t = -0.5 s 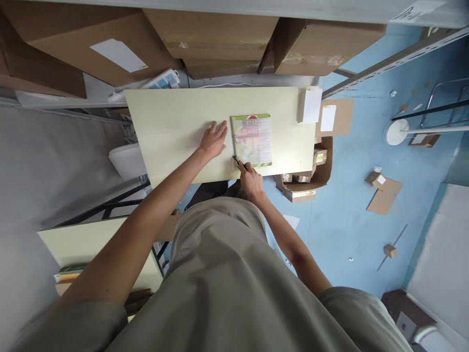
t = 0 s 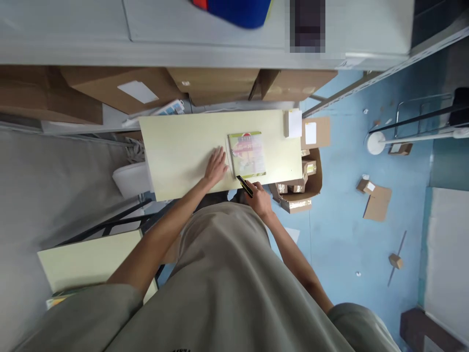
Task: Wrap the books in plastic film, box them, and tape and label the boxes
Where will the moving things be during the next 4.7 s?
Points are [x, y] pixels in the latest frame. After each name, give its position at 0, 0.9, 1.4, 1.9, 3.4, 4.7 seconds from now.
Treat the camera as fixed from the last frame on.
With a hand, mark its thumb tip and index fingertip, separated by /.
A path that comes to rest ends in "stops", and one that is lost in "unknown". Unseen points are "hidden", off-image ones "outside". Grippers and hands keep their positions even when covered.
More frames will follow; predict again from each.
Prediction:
yellow and black utility knife: [245, 186] outside outside stops
green-edged books in plastic film: [248, 154] [248, 154] [246, 154] [246, 155] [252, 151] [157, 143]
left hand: [228, 166]/[227, 152] [205, 142]/[196, 118] [240, 176]/[238, 165] [245, 165]/[238, 162] [249, 168]/[236, 157] [160, 174]/[155, 167]
right hand: [247, 193]/[245, 181] [142, 6]/outside [263, 156]/[263, 151] [259, 150]/[255, 150] [264, 146]/[259, 155] unknown

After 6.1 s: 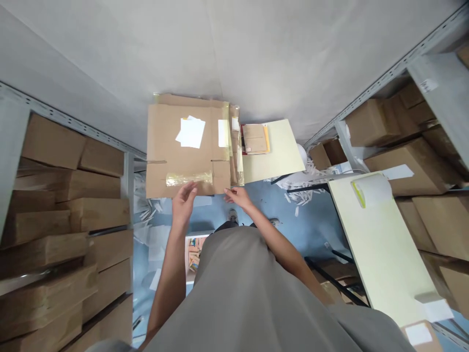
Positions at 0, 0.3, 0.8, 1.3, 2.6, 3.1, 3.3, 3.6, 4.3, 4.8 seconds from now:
cardboard box with white labels: [189, 149] [182, 148] [227, 105] [385, 206] [448, 241] [447, 250] [445, 256] [455, 270] outside [454, 258]
left hand: [200, 190]/[196, 182] [192, 189]/[194, 173] [217, 145]/[210, 141] [390, 182]/[372, 174] [433, 206]/[425, 199] [434, 213]/[429, 213] [440, 222]/[432, 224] outside/[447, 228] [461, 237]/[429, 222] [444, 235]/[420, 223]
right hand: [220, 189]/[226, 196] [212, 180]/[224, 188] [329, 172]/[325, 160] outside outside outside outside outside outside outside/[468, 294]

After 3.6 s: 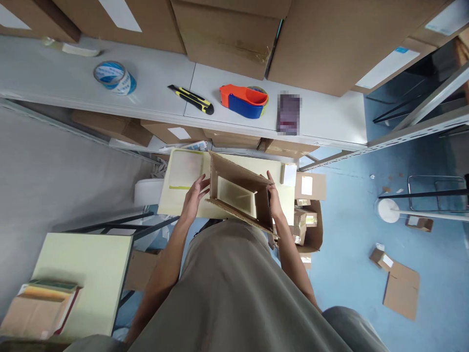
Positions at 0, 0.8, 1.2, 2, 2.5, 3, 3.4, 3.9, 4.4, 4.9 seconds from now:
cardboard box with white labels: [239, 194] [232, 183] [233, 183] [230, 187] [231, 177] [231, 182] [234, 184] [232, 184] [232, 183] [217, 176]
left hand: [199, 184]/[205, 176] [206, 183]/[204, 175] [210, 182]/[208, 177] [197, 204]/[201, 188] [209, 193]/[210, 184] [212, 187]/[196, 159] [212, 187]/[214, 175] [210, 177]/[203, 168] [211, 178]/[203, 166] [216, 130]/[224, 105]
right hand: [266, 186]/[264, 173] [270, 167]/[263, 170] [266, 187]/[265, 185] [267, 197]/[261, 184] [262, 190]/[260, 182] [258, 190]/[268, 175] [279, 186]/[273, 191] [259, 183]/[265, 178] [259, 182]/[266, 178] [242, 124]/[253, 104]

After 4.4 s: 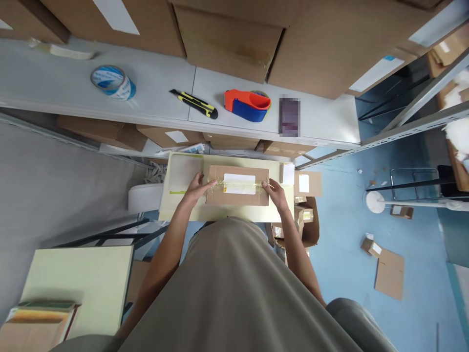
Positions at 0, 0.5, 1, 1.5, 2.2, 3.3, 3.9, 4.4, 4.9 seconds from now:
cardboard box with white labels: [238, 186] [224, 180] [224, 180] [224, 180] [224, 180] [224, 180] [226, 185] stops
orange and blue tape dispenser: [247, 105] [247, 105] [246, 108] [237, 173] [219, 192] [205, 209] [200, 186] stops
left hand: [217, 182]/[207, 170] [225, 135]/[234, 112] [233, 145]/[235, 130] [220, 196]/[220, 192] [191, 203]/[187, 175] [191, 194]/[195, 200] [199, 183]/[201, 190] [207, 183]/[209, 189] [214, 200]/[213, 173]
right hand: [264, 183]/[269, 179] [250, 129]/[259, 110] [250, 120]/[253, 108] [223, 190]/[227, 181] [217, 208]/[224, 193] [199, 219]/[220, 218] [189, 191]/[218, 199] [186, 187]/[210, 191] [185, 191]/[207, 190]

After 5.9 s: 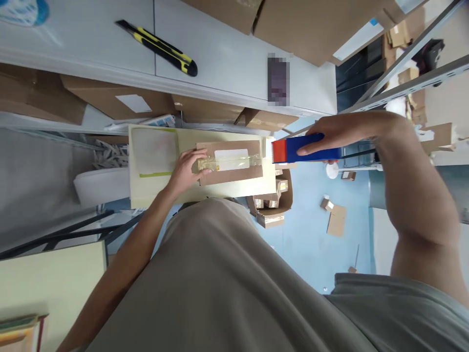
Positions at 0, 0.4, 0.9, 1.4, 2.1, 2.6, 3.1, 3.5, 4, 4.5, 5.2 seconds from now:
cardboard box with white labels: [229, 162] [233, 161] [234, 159] [241, 158] [243, 161] [234, 160] [241, 158] [218, 156] [217, 161] [223, 145] [223, 152]
orange and blue tape dispenser: [304, 149] [302, 151] [275, 156] [279, 144] [235, 62] stops
left hand: [211, 171]/[208, 160] [215, 170]/[210, 156] [216, 169]/[210, 154] [224, 163]/[219, 143] [225, 132]/[215, 110] [215, 160]/[207, 167] [207, 171]/[205, 167] [191, 186]/[192, 178] [189, 159]/[187, 153] [174, 158]/[183, 160] [188, 160]/[185, 159]
right hand: [299, 155]/[321, 157] [298, 157]/[306, 155] [273, 161]/[280, 158] [282, 149]/[286, 148] [251, 83]/[254, 59] [248, 156]/[256, 152] [271, 167]/[267, 164] [245, 185]/[241, 182] [247, 161]/[244, 159] [261, 164]/[251, 163] [255, 158]/[256, 162]

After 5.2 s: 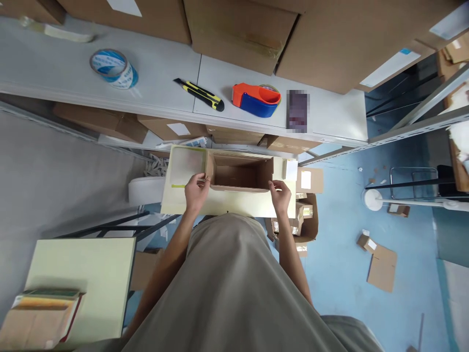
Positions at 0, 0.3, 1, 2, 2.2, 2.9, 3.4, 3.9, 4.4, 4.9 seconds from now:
green-edged books in plastic film: [188, 166] [188, 166] [188, 168] [171, 164] [206, 168] [255, 167] [245, 178] [241, 181] stops
left hand: [208, 178]/[206, 176] [196, 173]/[192, 170] [203, 172]/[188, 167] [160, 174]/[157, 167] [192, 179]/[188, 171] [244, 170]/[254, 162] [236, 180]/[243, 180] [233, 185]/[234, 176] [225, 193]/[219, 174] [223, 199]/[222, 197]
right hand: [270, 180]/[272, 184] [271, 182]/[273, 183] [267, 191]/[269, 193] [248, 180]/[246, 172] [242, 180]/[242, 163] [273, 168]/[270, 152] [254, 178]/[251, 177] unknown

